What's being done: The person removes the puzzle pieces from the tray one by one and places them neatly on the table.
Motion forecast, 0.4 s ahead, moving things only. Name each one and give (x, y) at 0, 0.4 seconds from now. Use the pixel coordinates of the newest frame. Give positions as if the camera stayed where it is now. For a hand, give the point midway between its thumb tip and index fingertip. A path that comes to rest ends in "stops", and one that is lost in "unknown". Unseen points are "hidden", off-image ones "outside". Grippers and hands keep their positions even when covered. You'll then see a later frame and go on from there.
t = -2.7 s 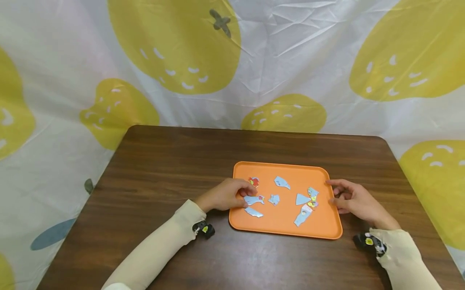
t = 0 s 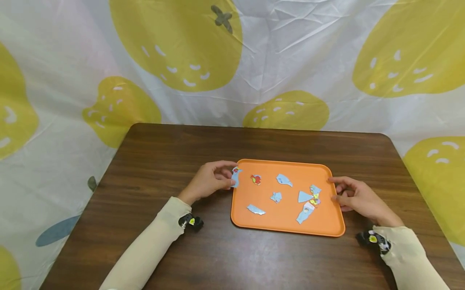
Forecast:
light blue puzzle piece with red spot: (235, 177) (224, 173)
left hand: (239, 173) (228, 169)

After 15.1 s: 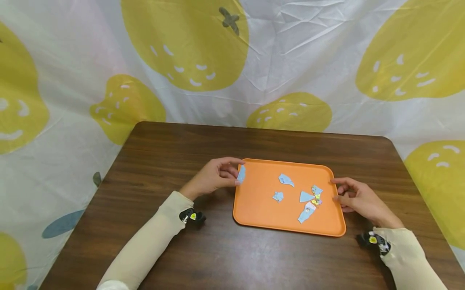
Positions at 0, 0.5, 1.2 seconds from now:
long light blue puzzle piece: (241, 174) (229, 169) (211, 163)
left hand: (244, 172) (233, 166) (215, 160)

